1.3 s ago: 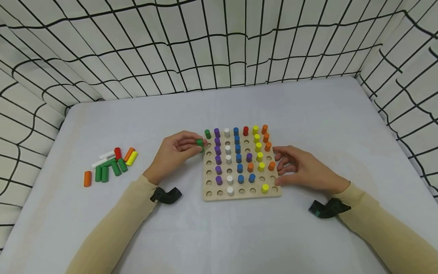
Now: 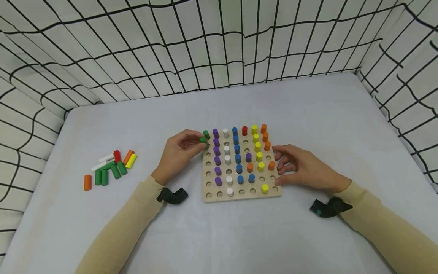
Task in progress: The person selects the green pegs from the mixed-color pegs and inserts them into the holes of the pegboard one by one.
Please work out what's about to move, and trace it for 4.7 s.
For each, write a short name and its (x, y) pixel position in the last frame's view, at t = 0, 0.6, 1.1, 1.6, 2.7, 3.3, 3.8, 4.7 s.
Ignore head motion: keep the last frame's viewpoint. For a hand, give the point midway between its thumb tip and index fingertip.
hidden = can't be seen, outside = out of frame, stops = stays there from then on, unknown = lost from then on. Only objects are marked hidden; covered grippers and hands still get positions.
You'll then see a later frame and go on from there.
left hand: (196, 142) (199, 143) (199, 143) (194, 144) (139, 141) (120, 153) (115, 162) (119, 168)

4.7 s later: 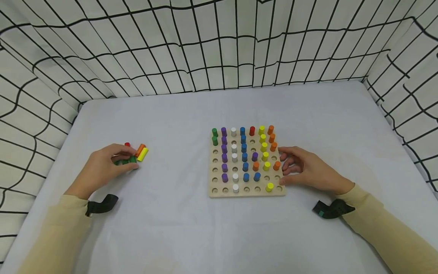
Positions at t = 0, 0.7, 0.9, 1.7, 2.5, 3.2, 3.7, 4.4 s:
green peg: (133, 160) (138, 163) (139, 163) (141, 164) (149, 162) (165, 159) (175, 156) (192, 149)
yellow peg: (143, 155) (148, 156) (150, 156) (151, 156) stops
left hand: (130, 161) (134, 165) (134, 166) (134, 166) (144, 165) (160, 157) (170, 154) (186, 148)

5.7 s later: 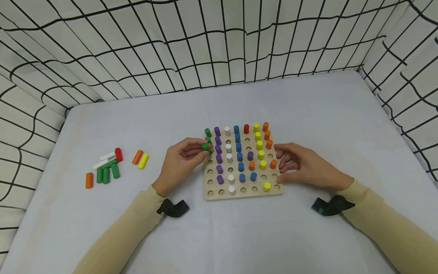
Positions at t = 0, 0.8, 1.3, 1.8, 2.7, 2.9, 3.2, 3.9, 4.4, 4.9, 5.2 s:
left hand: (199, 149) (200, 150) (200, 151) (201, 152) (201, 152) (201, 152) (201, 152) (199, 151) (195, 148) (172, 149) (148, 152)

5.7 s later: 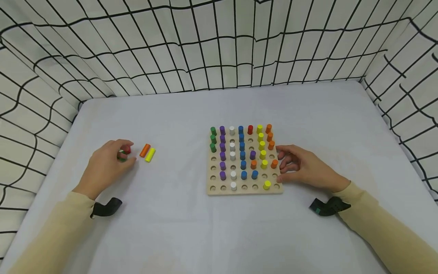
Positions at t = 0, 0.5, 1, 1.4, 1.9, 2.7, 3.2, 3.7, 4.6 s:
green peg: (125, 163) (125, 163) (121, 163) (121, 162) (127, 161) (134, 167) (140, 167) (155, 171) (177, 167)
left hand: (126, 152) (119, 155) (118, 157) (118, 158) (123, 160) (132, 169) (138, 170) (151, 171) (172, 164)

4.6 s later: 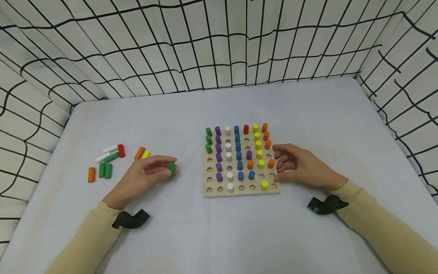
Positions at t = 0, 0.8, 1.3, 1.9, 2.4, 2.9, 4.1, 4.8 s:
green peg: (172, 170) (196, 160) (207, 158) stops
left hand: (167, 167) (189, 157) (200, 156) (203, 158) (203, 158) (203, 159) (196, 157) (163, 149)

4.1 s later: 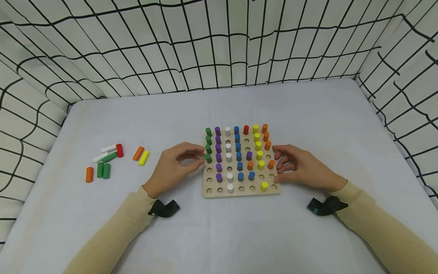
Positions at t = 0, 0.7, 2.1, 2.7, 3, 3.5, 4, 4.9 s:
left hand: (196, 158) (163, 149) (96, 149) (90, 157) (94, 157) (99, 158) (104, 162) (102, 160)

